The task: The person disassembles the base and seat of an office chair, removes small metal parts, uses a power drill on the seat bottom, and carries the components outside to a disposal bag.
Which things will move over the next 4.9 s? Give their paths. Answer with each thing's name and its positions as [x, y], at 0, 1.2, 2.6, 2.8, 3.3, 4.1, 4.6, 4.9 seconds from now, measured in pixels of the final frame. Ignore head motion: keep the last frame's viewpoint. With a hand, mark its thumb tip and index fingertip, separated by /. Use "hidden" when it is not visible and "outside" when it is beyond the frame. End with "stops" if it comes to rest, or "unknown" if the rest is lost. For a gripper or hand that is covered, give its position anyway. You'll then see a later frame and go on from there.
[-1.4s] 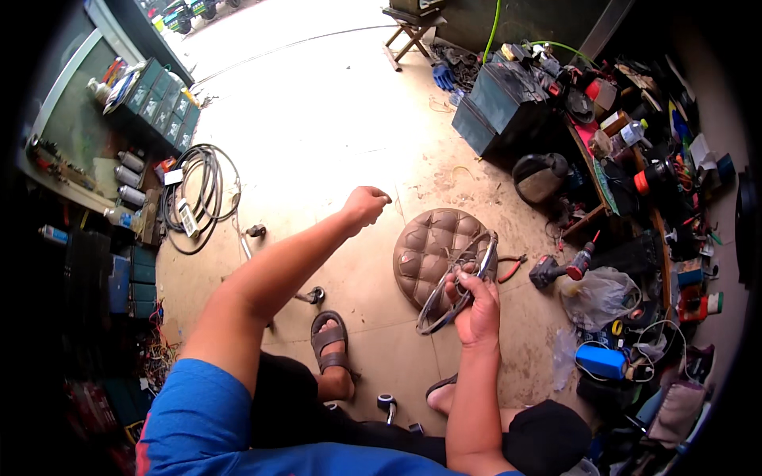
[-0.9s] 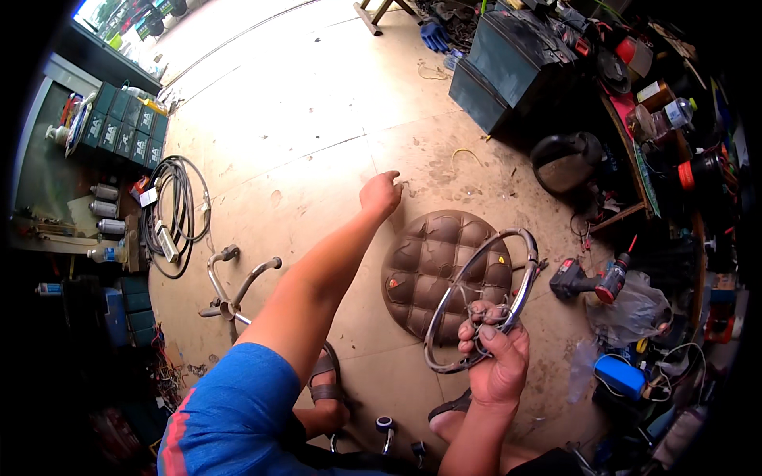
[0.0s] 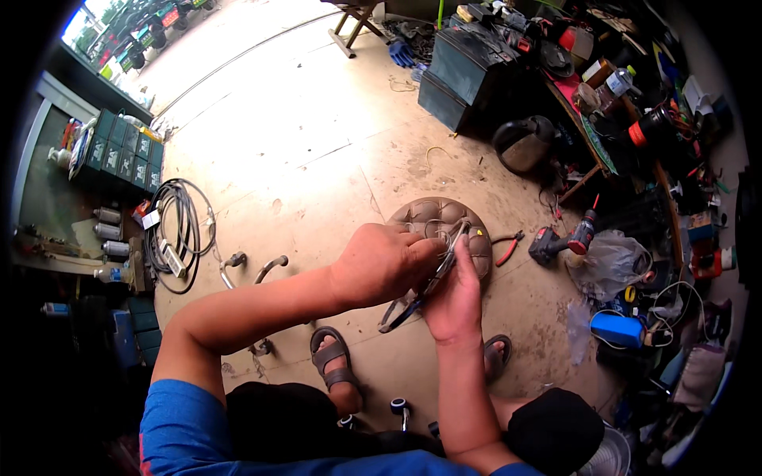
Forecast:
chrome metal ring: [424, 281] [473, 290] [508, 354] [549, 387] [559, 367] [532, 382] [527, 397] [545, 400]
bunch of wire scraps: [449, 252] [484, 284] [521, 342] [566, 379] [586, 378] [549, 368] [559, 372] [583, 377]
left hand: [425, 260]/[441, 252] [343, 322]/[352, 322] [375, 366]/[374, 357] [419, 394]/[413, 386] [417, 406]/[417, 405] [535, 386]/[544, 374] [492, 394]/[516, 383] [357, 320]/[360, 312]
right hand: [468, 238]/[434, 238] [482, 271]/[481, 268] [529, 333]/[517, 331] [574, 368]/[558, 360] [592, 359]/[583, 362] [553, 336]/[540, 344] [567, 359]/[552, 361] [592, 369]/[578, 362]

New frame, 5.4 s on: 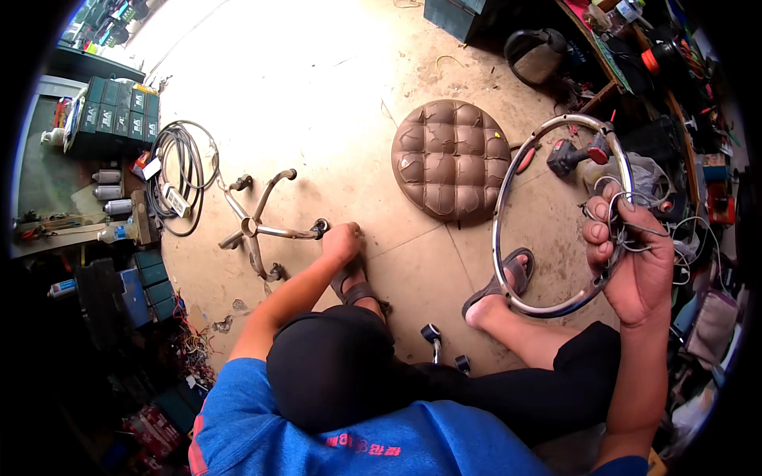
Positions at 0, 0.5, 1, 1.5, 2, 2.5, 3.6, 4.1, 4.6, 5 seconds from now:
chrome metal ring: [562, 215] [553, 210] [545, 217] [535, 254] [547, 271] [521, 260] [557, 220] stops
bunch of wire scraps: [626, 226] [598, 212] [573, 218] [563, 226] [581, 257] [570, 244] [605, 224] stops
left hand: [361, 238]/[357, 235] [371, 240]/[368, 240] [376, 246]/[370, 247] [524, 268]/[549, 255] [281, 187]/[292, 193] [272, 254]/[275, 252] [379, 176]/[391, 173] [381, 182]/[390, 183] [389, 187]/[394, 178] [390, 191]/[393, 182]
right hand: [630, 199]/[612, 190] [604, 192]/[587, 184] [577, 201]/[560, 197] [556, 200]/[537, 195] [589, 229]/[573, 235] [581, 220]/[567, 223] [614, 210]/[596, 202] [612, 211]/[596, 208] [607, 210]/[592, 206] [612, 209]/[599, 206]

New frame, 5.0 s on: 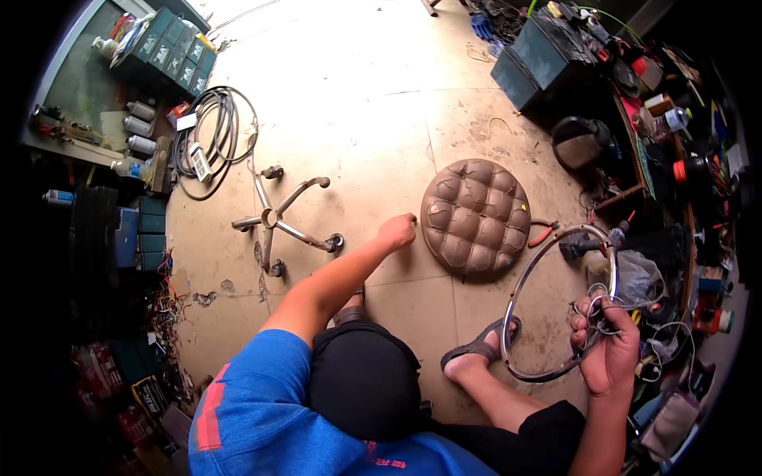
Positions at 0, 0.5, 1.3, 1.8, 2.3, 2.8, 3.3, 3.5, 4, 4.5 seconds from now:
chrome metal ring: [560, 303] [559, 301] [581, 305] [584, 335] [569, 267] [571, 221] [571, 217] [623, 184] hidden hidden
round brown tufted seat cushion: [475, 217] [473, 218] [475, 217] [484, 234] [481, 201] [477, 172] [433, 143] [317, 114] hidden hidden
bunch of wire scraps: [596, 315] [593, 316] [611, 314] [618, 339] [603, 280] [598, 242] [593, 243] [660, 214] hidden hidden
left hand: [409, 229]/[413, 221] [436, 226]/[418, 234] [444, 215]/[425, 223] [434, 245]/[427, 209] [404, 253]/[427, 218] [408, 242]/[404, 202] [378, 224]/[365, 235] [262, 276]/[244, 301] unknown
right hand: [609, 304]/[599, 299] [607, 303]/[594, 299] [623, 305]/[609, 301] [633, 328]/[620, 325] [614, 268]/[601, 273] [607, 232]/[590, 235] [599, 223]/[587, 225] [664, 182]/[649, 186] unknown

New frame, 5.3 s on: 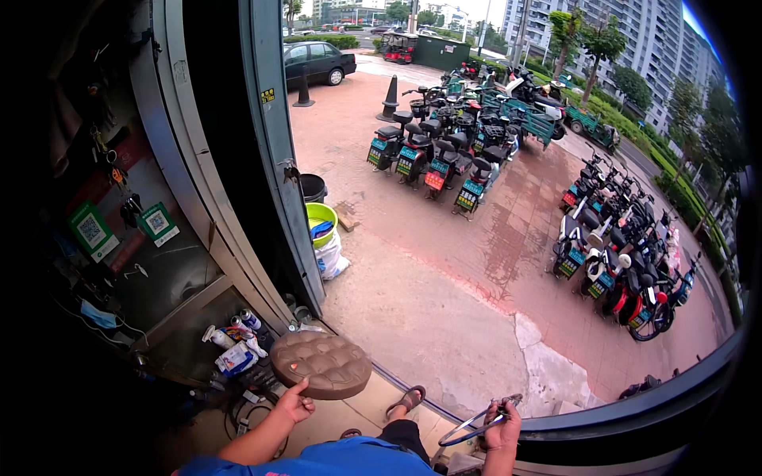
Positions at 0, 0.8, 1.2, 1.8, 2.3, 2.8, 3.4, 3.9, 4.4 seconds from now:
chrome metal ring: [479, 422] [458, 219] [442, 193] [399, 169] [364, 167] [350, 178] [369, 168] [384, 171] [373, 173]
round brown tufted seat cushion: [320, 364] [355, 286] [364, 259] [371, 249] [365, 241] stops
lime green basin with cloths: [317, 224] [317, 224] [317, 224] [317, 224] [317, 224] [308, 231] [348, 213] [326, 197] [301, 189]
bunch of wire scraps: [498, 414] [473, 212] [449, 180] [407, 161] [369, 159] [351, 174] [373, 160] [386, 164] [377, 167]
left hand: [306, 379]/[307, 385] [364, 247]/[366, 253] [372, 219]/[370, 224] [359, 223]/[359, 229] [343, 242]/[342, 241] [323, 241]/[332, 245] [355, 222]/[359, 224] [332, 195]/[335, 197] [349, 213]/[348, 212]
right hand: [509, 401]/[506, 401] [476, 206]/[473, 206] [448, 176]/[447, 177] [407, 157]/[405, 158] [369, 156]/[367, 158] [350, 171]/[349, 173] [372, 157]/[371, 159] [386, 162]/[385, 163] [376, 164]/[376, 166]

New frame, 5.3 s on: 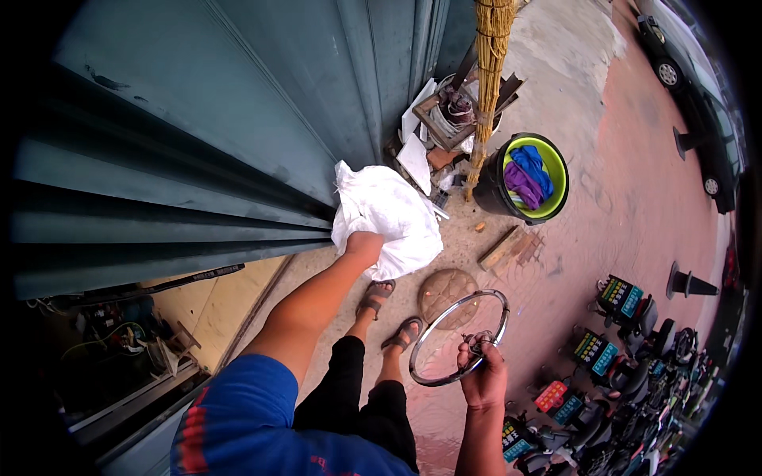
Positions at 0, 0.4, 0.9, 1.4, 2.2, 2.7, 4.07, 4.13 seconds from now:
chrome metal ring: [460, 338] [474, 328] [458, 330] [463, 332] [438, 290] [409, 277] [414, 252] [407, 241]
white woven sack: [387, 221] [386, 231] [388, 229] [387, 224] [387, 230] [383, 235] stops
bunch of wire scraps: [475, 346] [486, 330] [476, 334] [478, 338] [439, 296] [382, 253] hidden hidden
left hand: [377, 248]/[377, 243] [395, 310]/[401, 290] [389, 236]/[387, 245] [383, 245]/[376, 249] [378, 260]/[356, 247] [351, 283]/[350, 282] stops
right hand: [487, 342]/[481, 337] [497, 328]/[492, 323] [487, 331]/[479, 326] [490, 334]/[483, 329] [450, 294]/[443, 283] [403, 261]/[392, 257] [433, 290]/[432, 266] [427, 292]/[425, 266]

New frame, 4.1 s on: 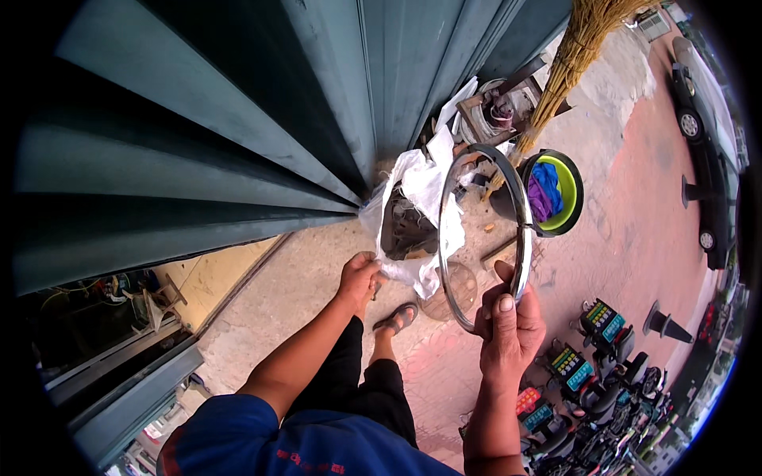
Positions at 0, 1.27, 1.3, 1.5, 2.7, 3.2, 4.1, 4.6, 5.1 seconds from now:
chrome metal ring: [485, 239] [420, 234] [420, 235] [416, 235] [421, 218] hidden hidden hidden hidden
left hand: [380, 263]/[378, 262] [380, 269]/[375, 268] [381, 269]/[376, 269] [382, 269]/[377, 268] [376, 263]/[376, 262] [380, 237]/[378, 236] [439, 332]/[443, 334] [374, 344]/[371, 344] [377, 344]/[377, 342]
right hand: [498, 289]/[494, 264] [387, 233]/[389, 216] [384, 229]/[386, 213] [374, 237]/[377, 224] [405, 236]/[404, 224] [456, 235]/[465, 231] [436, 349]/[430, 349] [441, 319]/[439, 328] [453, 311]/[450, 313]

